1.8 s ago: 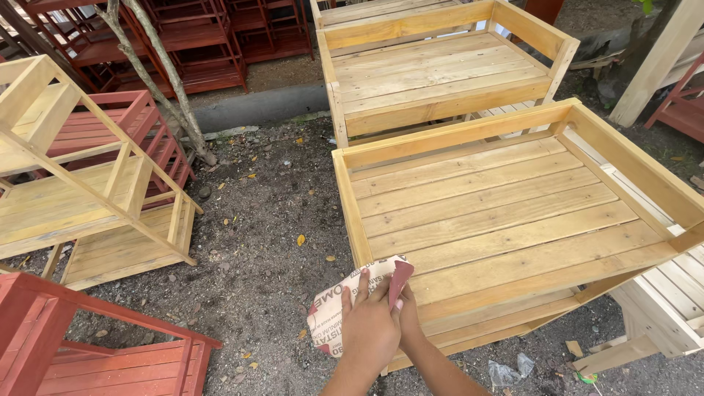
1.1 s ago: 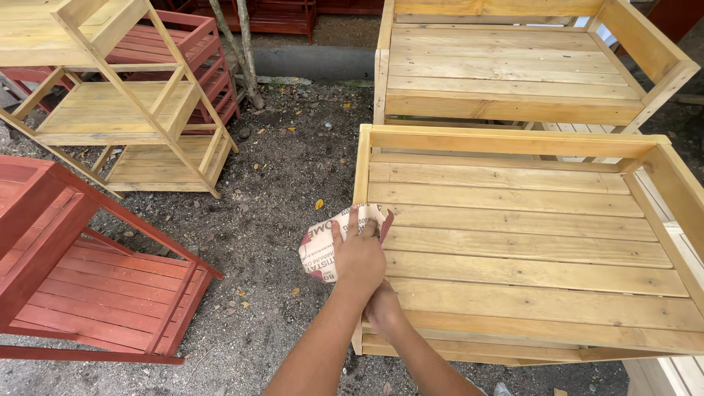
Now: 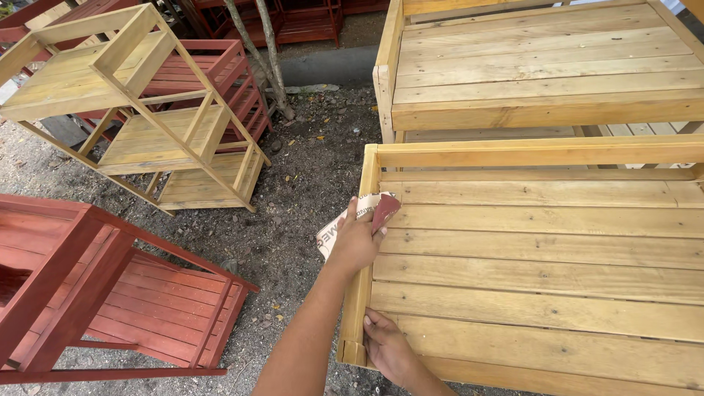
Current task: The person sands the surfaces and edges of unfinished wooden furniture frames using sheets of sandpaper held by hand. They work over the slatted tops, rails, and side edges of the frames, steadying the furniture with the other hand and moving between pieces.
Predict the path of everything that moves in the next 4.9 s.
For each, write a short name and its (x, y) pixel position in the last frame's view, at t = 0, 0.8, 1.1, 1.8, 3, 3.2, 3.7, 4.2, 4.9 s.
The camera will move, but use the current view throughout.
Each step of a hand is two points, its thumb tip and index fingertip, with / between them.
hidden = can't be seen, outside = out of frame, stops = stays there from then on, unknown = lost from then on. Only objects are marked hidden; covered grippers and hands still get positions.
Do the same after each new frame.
sandpaper sheet with printed back: (356, 224) (347, 283) (348, 248) (347, 273) (353, 202) (347, 234) (350, 193) (354, 187) (340, 250)
left hand: (386, 228)/(383, 208) (365, 297)/(361, 280) (369, 256)/(362, 237) (368, 284)/(360, 264) (380, 198)/(369, 188) (376, 231)/(362, 216) (376, 190)/(366, 179) (389, 189)/(383, 188) (375, 249)/(371, 225)
right hand: (364, 320)/(349, 309) (396, 272)/(406, 240) (396, 272)/(406, 239) (396, 273)/(405, 241) (416, 255)/(415, 231) (416, 257)/(414, 233) (417, 256)/(414, 232) (421, 253)/(418, 232) (433, 284)/(430, 255)

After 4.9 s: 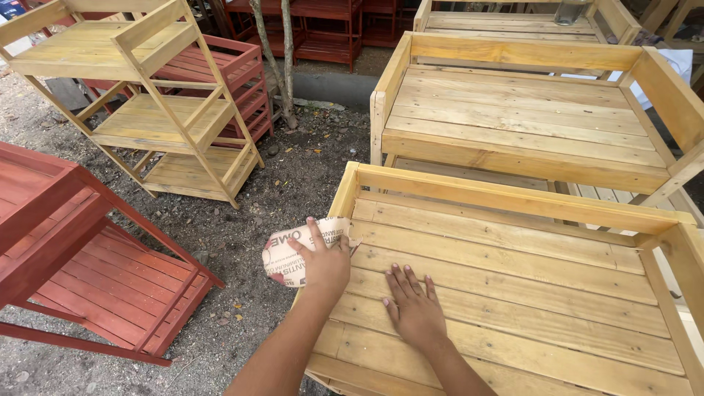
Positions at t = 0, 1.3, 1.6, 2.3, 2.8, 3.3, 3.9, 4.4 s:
sandpaper sheet with printed back: (306, 251) (298, 283) (292, 319) (281, 317) (266, 361) (258, 383) (260, 350) (257, 364)
left hand: (339, 256)/(340, 234) (333, 286)/(345, 259) (305, 336)/(317, 301) (312, 315)/(306, 289) (303, 364)/(301, 325) (297, 382)/(296, 340) (295, 348)/(286, 315) (300, 363)/(295, 323)
right hand: (387, 300)/(391, 272) (415, 323)/(411, 296) (412, 320)/(409, 294) (349, 341)/(369, 304) stops

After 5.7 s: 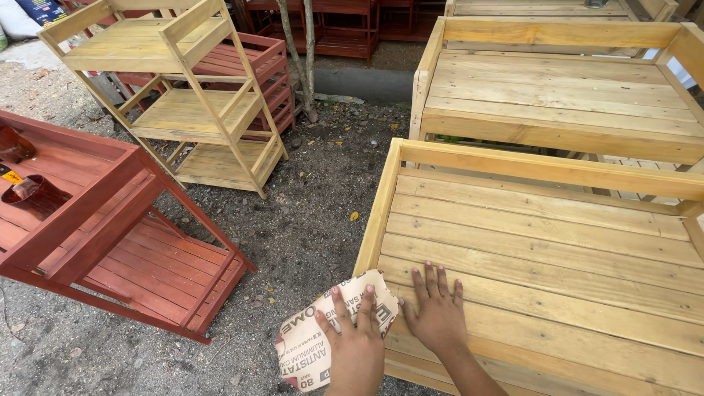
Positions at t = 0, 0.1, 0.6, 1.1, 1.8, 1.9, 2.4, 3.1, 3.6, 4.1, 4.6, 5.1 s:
sandpaper sheet with printed back: (332, 329) (335, 327) (344, 308) (277, 349) (328, 269) (344, 295) (336, 290) (350, 324) (375, 345) (343, 328) (339, 312) (336, 306)
left hand: (376, 321)/(368, 291) (376, 322)/(366, 295) (385, 306)/(366, 280) (310, 355)/(297, 325) (351, 290)/(345, 281) (363, 303)/(349, 280) (360, 301)/(340, 282) (370, 315)/(352, 298) (379, 335)/(366, 321) (344, 325)/(361, 321) (336, 309)/(352, 303) (336, 308)/(351, 300)

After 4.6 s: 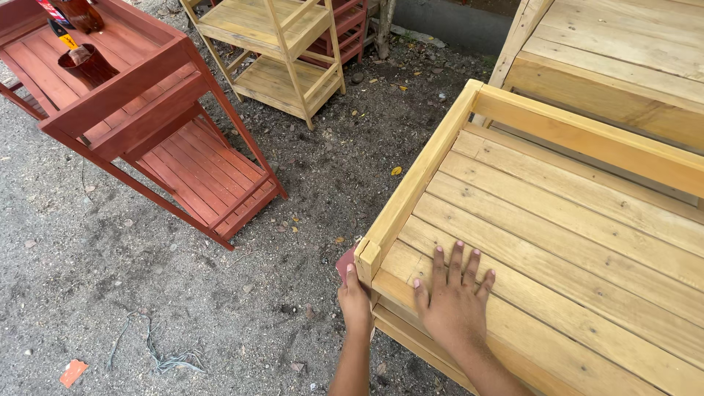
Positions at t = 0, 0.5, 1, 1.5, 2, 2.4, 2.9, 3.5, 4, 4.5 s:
sandpaper sheet with printed back: (349, 264) (347, 257) (343, 259) (348, 263) (349, 259) (345, 265) (328, 294) (315, 288) (321, 287) (331, 321)
left hand: (346, 261)/(365, 259) (345, 260)/(365, 256) (349, 274)/(361, 266) (378, 281)/(357, 255) (374, 277)/(354, 249) (396, 270)/(400, 255) (372, 287)/(381, 270) (358, 285)/(374, 270) (363, 287)/(373, 264) (371, 299)/(373, 270)

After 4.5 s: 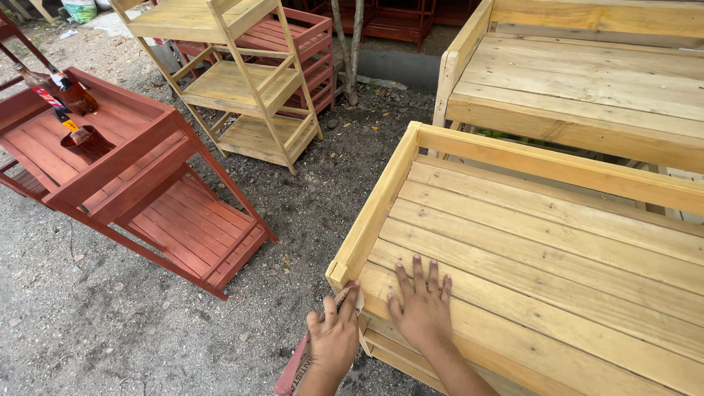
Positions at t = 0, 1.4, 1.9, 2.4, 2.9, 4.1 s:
sandpaper sheet with printed back: (317, 341) (318, 341) (326, 291) (325, 266) (324, 285) (332, 303)
left hand: (351, 316)/(350, 289) (343, 315)/(345, 283) (315, 274)/(315, 261) (321, 268)/(342, 263) (325, 278)/(341, 293) (342, 293)/(345, 282)

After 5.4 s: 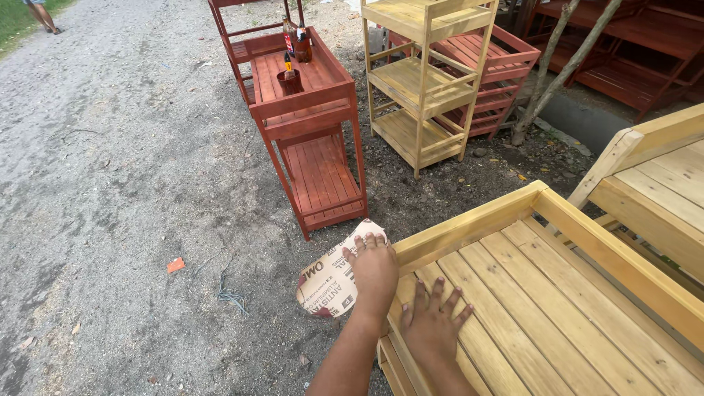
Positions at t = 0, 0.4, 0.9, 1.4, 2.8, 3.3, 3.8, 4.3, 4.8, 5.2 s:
sandpaper sheet with printed back: (339, 273) (337, 270) (338, 281) (324, 285) (459, 217) (389, 248) (450, 216) (368, 251) (381, 243) (427, 222)
left hand: (386, 258)/(376, 240) (390, 255)/(379, 243) (389, 269)/(380, 248) (373, 280)/(369, 266) (511, 208)/(519, 190) (413, 272)/(435, 249) (492, 219)/(503, 205) (418, 248)/(421, 239) (429, 255)/(438, 243) (477, 227)/(477, 218)
right hand: (407, 306)/(424, 282) (406, 305)/(424, 282) (407, 307)/(425, 282) (405, 306)/(425, 282) (548, 302)/(564, 280) (551, 300)/(567, 279) (481, 299)/(508, 278) stops

